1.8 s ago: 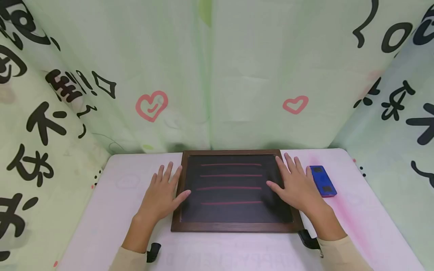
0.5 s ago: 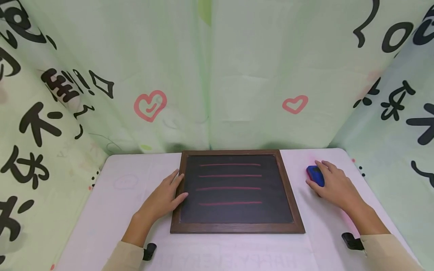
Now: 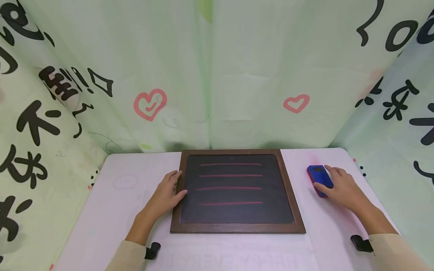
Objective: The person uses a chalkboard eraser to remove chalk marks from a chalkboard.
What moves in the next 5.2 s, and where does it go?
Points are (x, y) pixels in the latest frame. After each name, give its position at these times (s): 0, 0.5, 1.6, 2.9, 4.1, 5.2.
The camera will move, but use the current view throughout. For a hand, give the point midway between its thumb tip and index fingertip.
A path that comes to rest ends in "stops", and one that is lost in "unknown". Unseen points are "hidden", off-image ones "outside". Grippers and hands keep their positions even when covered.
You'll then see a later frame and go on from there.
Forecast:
blue chalkboard eraser: (321, 181) (321, 180) (319, 176) (284, 162) (263, 161) (229, 161)
right hand: (323, 174) (324, 177) (323, 176) (289, 161) (268, 160) (236, 161)

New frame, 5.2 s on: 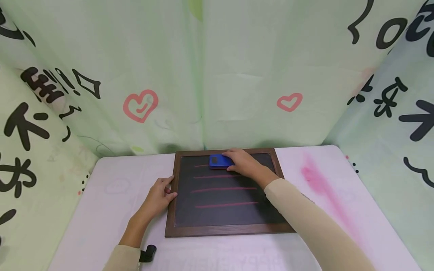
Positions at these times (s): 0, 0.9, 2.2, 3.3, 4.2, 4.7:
blue chalkboard eraser: (223, 161) (192, 163) (240, 160) (255, 160) (214, 161) (195, 162)
right hand: (230, 161) (199, 163) (246, 160) (262, 159) (222, 161) (203, 162)

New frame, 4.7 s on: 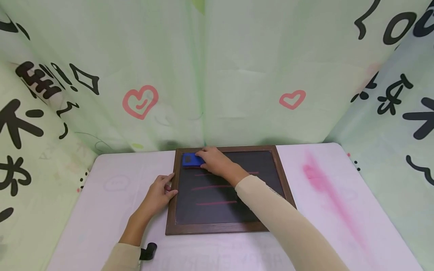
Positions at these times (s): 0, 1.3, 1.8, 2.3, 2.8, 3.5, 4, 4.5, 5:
blue chalkboard eraser: (196, 160) (225, 159) (250, 158) (256, 158) (256, 164) (257, 170) (245, 170) (223, 169) (201, 170)
right hand: (204, 160) (232, 159) (257, 158) (263, 158) (264, 164) (264, 170) (252, 169) (231, 168) (209, 169)

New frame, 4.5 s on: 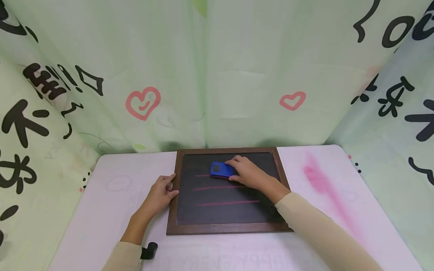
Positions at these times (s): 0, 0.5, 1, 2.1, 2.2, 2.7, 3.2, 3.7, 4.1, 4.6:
blue chalkboard eraser: (224, 170) (202, 171) (193, 172) (233, 170) (238, 170) (259, 170) (258, 170) (237, 170) (213, 172) (193, 177)
right hand: (232, 169) (210, 170) (202, 171) (240, 169) (246, 169) (267, 170) (265, 170) (244, 169) (221, 171) (203, 176)

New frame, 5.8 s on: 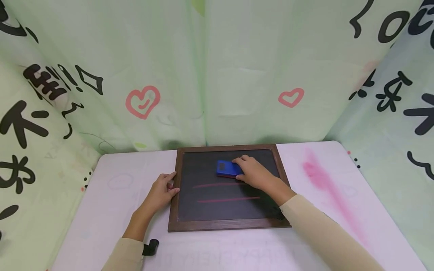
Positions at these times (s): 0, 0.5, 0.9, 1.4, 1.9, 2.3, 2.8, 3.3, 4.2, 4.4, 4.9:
blue chalkboard eraser: (231, 169) (254, 170) (262, 172) (261, 177) (255, 179) (239, 180) (219, 182) (199, 184) (210, 182) (221, 180) (249, 179)
right hand: (239, 168) (263, 170) (271, 172) (270, 177) (262, 179) (247, 179) (226, 181) (208, 183) (220, 181) (229, 180) (257, 177)

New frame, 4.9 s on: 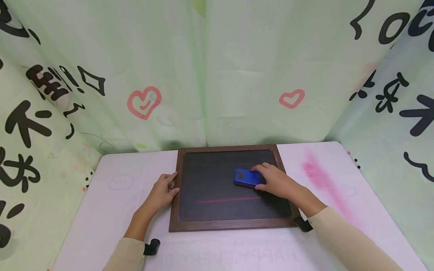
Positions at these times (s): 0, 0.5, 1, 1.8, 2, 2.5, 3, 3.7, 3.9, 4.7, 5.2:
blue chalkboard eraser: (250, 178) (264, 176) (246, 175) (196, 176) (194, 177) (202, 181) (232, 180) (265, 179) (265, 179) (265, 192) (261, 197)
right hand: (257, 177) (272, 176) (254, 175) (204, 175) (203, 175) (212, 180) (241, 179) (272, 178) (272, 179) (272, 191) (268, 195)

